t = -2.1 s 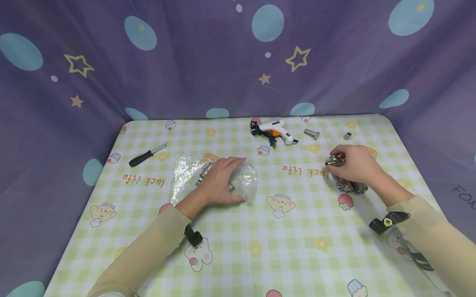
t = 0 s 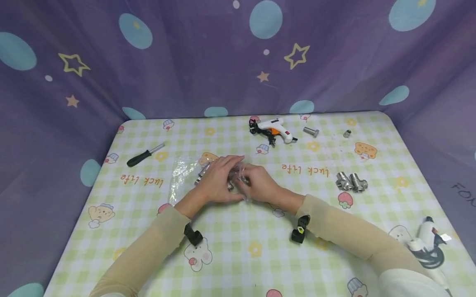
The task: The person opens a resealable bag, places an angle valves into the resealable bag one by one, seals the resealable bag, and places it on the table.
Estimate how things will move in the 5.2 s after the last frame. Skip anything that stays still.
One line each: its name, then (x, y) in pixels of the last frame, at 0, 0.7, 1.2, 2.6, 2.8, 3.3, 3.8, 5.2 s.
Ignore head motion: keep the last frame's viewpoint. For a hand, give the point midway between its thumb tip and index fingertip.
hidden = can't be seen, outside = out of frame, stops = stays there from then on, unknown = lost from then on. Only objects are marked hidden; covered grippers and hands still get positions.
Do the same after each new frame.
chrome angle valve: (343, 181) (343, 181) (343, 181) (343, 181) (344, 178) (343, 179) (313, 173) (238, 181)
right hand: (227, 180) (225, 178) (228, 179) (327, 171) (333, 179) (334, 183) (305, 174) (233, 185)

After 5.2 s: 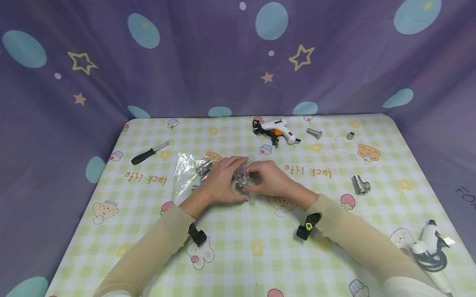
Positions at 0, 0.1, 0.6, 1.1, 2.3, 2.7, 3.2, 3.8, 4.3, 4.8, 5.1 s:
chrome angle valve: (361, 185) (361, 185) (361, 185) (361, 185) (361, 185) (361, 185) (362, 183) (335, 174) (291, 166) (261, 169) (253, 170)
right hand: (236, 184) (234, 184) (235, 186) (238, 183) (330, 162) (346, 170) (352, 185) (325, 176) (282, 166) (256, 173) (249, 177)

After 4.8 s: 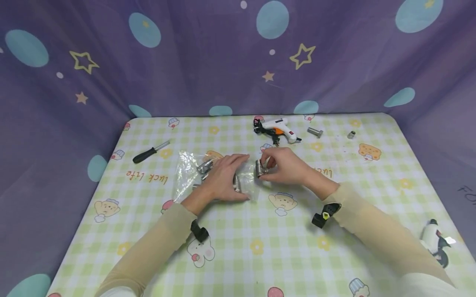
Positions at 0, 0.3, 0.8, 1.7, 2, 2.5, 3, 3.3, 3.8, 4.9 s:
clear resealable plastic bag: (217, 177) (217, 177) (217, 177) (216, 177) (217, 177) (217, 176) (217, 176) (218, 177) (220, 176) (233, 176)
chrome angle valve: (262, 168) (254, 169) (247, 170) (243, 171) (242, 172) (242, 172) (242, 172) hidden hidden hidden
left hand: (245, 175) (245, 175) (244, 175) (245, 176) (245, 175) (245, 175) (244, 176) (247, 159) (246, 152) (236, 137)
right hand: (256, 172) (249, 176) (244, 175) (243, 171) (252, 178) (252, 202) (247, 202) (250, 203) (252, 202) (273, 186)

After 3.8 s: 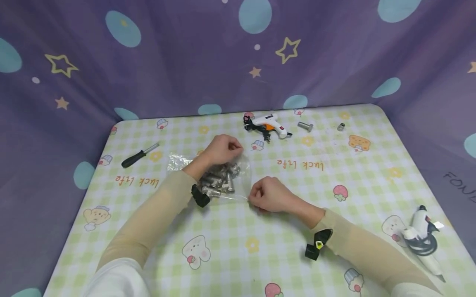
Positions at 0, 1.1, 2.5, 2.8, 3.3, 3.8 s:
clear resealable plastic bag: (211, 177) (225, 175) (259, 157) stops
left hand: (237, 150) (225, 135) (215, 135) (217, 138) (218, 138) (224, 139)
right hand: (245, 201) (265, 184) (299, 131) (297, 132) (293, 131) (235, 135)

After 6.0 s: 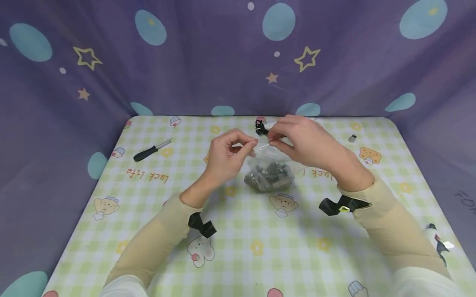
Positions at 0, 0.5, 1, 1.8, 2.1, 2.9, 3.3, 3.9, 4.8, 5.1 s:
right hand: (265, 144) (267, 145) (272, 146) (281, 142) (286, 142) (293, 141) (297, 141) (302, 141) (312, 143) (316, 142)

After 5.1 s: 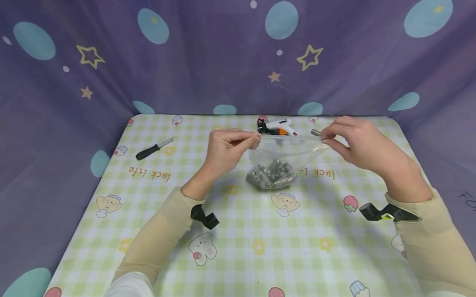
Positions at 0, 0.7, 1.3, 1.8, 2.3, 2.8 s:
clear resealable plastic bag: (279, 161) (280, 161) (278, 171) (278, 171) (278, 168) (275, 168)
left hand: (253, 137) (248, 141) (247, 132) (252, 158) (256, 166) (252, 165)
right hand: (319, 141) (324, 147) (305, 134) (289, 171) (288, 174) (288, 170)

